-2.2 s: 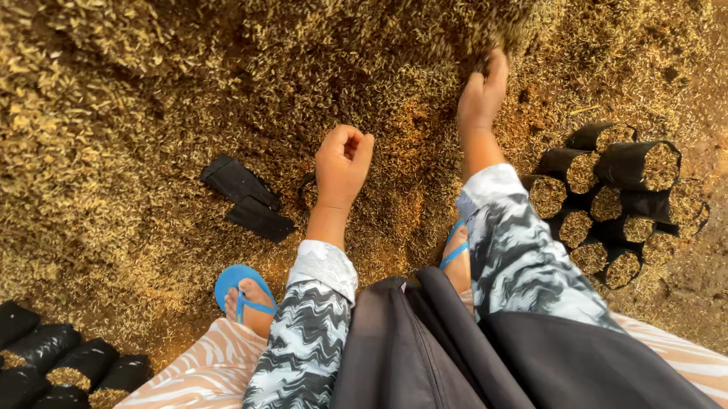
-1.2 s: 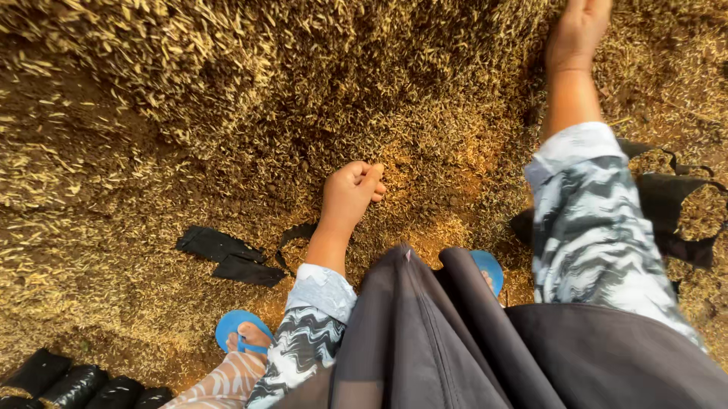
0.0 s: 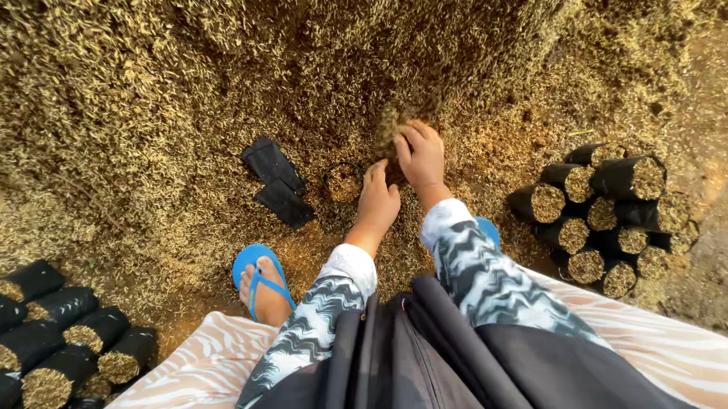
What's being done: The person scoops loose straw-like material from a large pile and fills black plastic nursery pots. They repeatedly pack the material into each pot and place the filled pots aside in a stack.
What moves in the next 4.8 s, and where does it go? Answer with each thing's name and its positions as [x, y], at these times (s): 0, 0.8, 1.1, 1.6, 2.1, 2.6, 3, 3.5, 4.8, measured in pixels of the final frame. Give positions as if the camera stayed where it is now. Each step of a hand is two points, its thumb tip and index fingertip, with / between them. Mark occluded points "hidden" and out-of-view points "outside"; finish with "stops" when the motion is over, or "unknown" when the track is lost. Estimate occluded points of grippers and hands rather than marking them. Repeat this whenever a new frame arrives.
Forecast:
black nursery pot filled with husks: [344, 182] [344, 182] [344, 182] [344, 182] [344, 182] [344, 182] [326, 195] [319, 209] [330, 199]
left hand: [394, 185]/[384, 159] [392, 202]/[377, 168] [383, 204]/[376, 179] [388, 221]/[393, 210] [405, 204]/[407, 197] [339, 180]/[318, 181] [339, 184]/[330, 190] [336, 183]/[332, 187] [340, 164]/[335, 159]
right hand: [404, 132]/[408, 120] [422, 136]/[424, 122] [442, 135]/[445, 122] [413, 152]/[415, 147] [402, 146]/[398, 133] [397, 153]/[388, 136] [359, 166]/[354, 154] [363, 193]/[344, 168] [480, 120]/[473, 128]

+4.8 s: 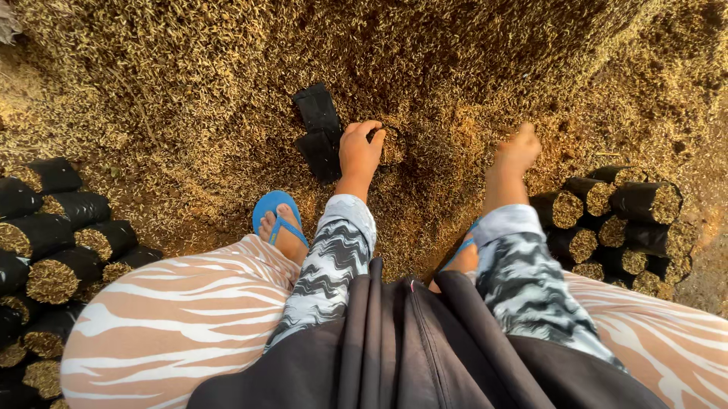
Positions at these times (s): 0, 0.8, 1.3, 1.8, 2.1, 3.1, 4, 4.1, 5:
black nursery pot filled with husks: [388, 145] [389, 149] [382, 144] [379, 151] [375, 154] [377, 154] [389, 156] [395, 150] [597, 221]
left hand: [382, 131]/[378, 126] [388, 138]/[379, 130] [383, 146]/[365, 129] [371, 150]/[365, 156] [370, 148]/[363, 154] [368, 147]/[359, 156] [379, 150]/[375, 152] [386, 149]/[382, 151] [508, 171]/[503, 170]
right hand: [522, 123]/[513, 129] [401, 144]/[412, 133] [441, 150]/[436, 138] [400, 142]/[384, 124] [397, 167]/[382, 143] [399, 134]/[385, 123] [382, 179]/[390, 122] [389, 174]/[401, 125] [566, 225]/[602, 203]

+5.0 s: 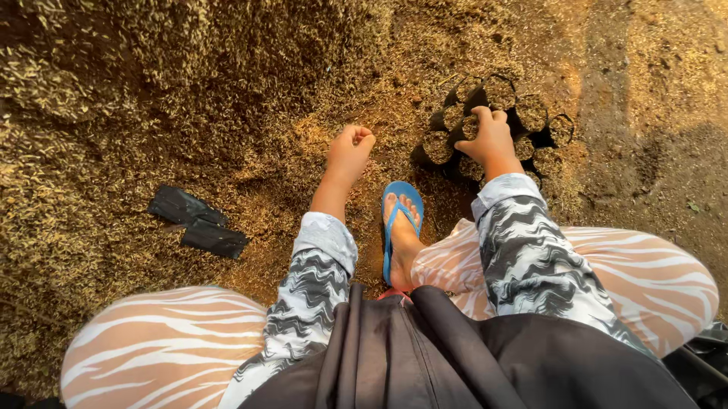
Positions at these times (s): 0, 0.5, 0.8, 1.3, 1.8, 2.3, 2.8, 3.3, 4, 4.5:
black nursery pot filled with husks: [475, 132] [494, 119] stops
empty black plastic nursery bag: [214, 239] [214, 239] [196, 206] [214, 233] [231, 228] [242, 239] [251, 212] [256, 210] [257, 218] [270, 210]
left hand: [371, 136]/[368, 136] [309, 151]/[310, 153] [202, 210]/[181, 211] [191, 233]/[184, 236] [209, 220]/[188, 230] [222, 242]/[220, 235] [240, 217]/[254, 223] [234, 221]/[234, 225] [245, 233]/[235, 235] [257, 241]/[239, 227]
right hand: [457, 147]/[475, 109] [349, 110]/[355, 92] [251, 159]/[252, 143] [226, 205]/[216, 191] [232, 219]/[241, 214] [244, 233]/[253, 228] [265, 210]/[262, 205] [265, 202]/[265, 176] [269, 206]/[266, 197] [293, 200]/[280, 183]

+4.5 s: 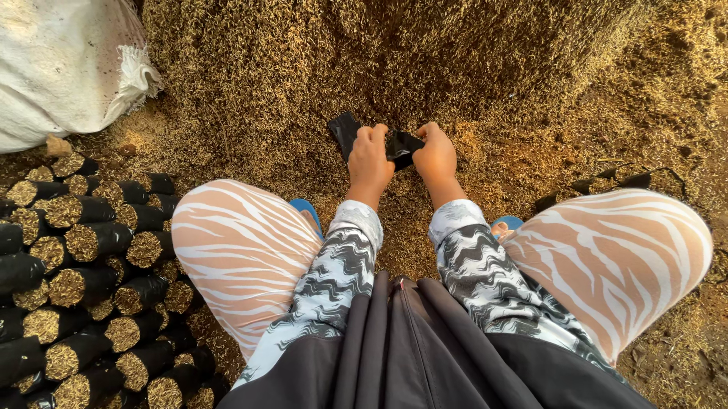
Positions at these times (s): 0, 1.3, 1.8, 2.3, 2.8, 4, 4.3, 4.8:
empty black plastic nursery bag: [403, 148] [405, 144] [404, 142] [413, 140] [399, 149] [405, 145] [424, 129] [433, 128]
left hand: [385, 158]/[384, 138] [377, 134]/[376, 134] [379, 136]/[373, 134] [387, 146]/[391, 139] [383, 133]/[375, 148] [362, 137]/[359, 141] [404, 122]/[394, 109] [408, 116]/[403, 118]
right hand: [422, 151]/[422, 134] [426, 138]/[427, 131] [413, 131]/[410, 138] [429, 119]/[418, 126] [383, 180]/[387, 175] [409, 129]/[403, 134] [430, 129]/[425, 121] [441, 116]/[437, 123]

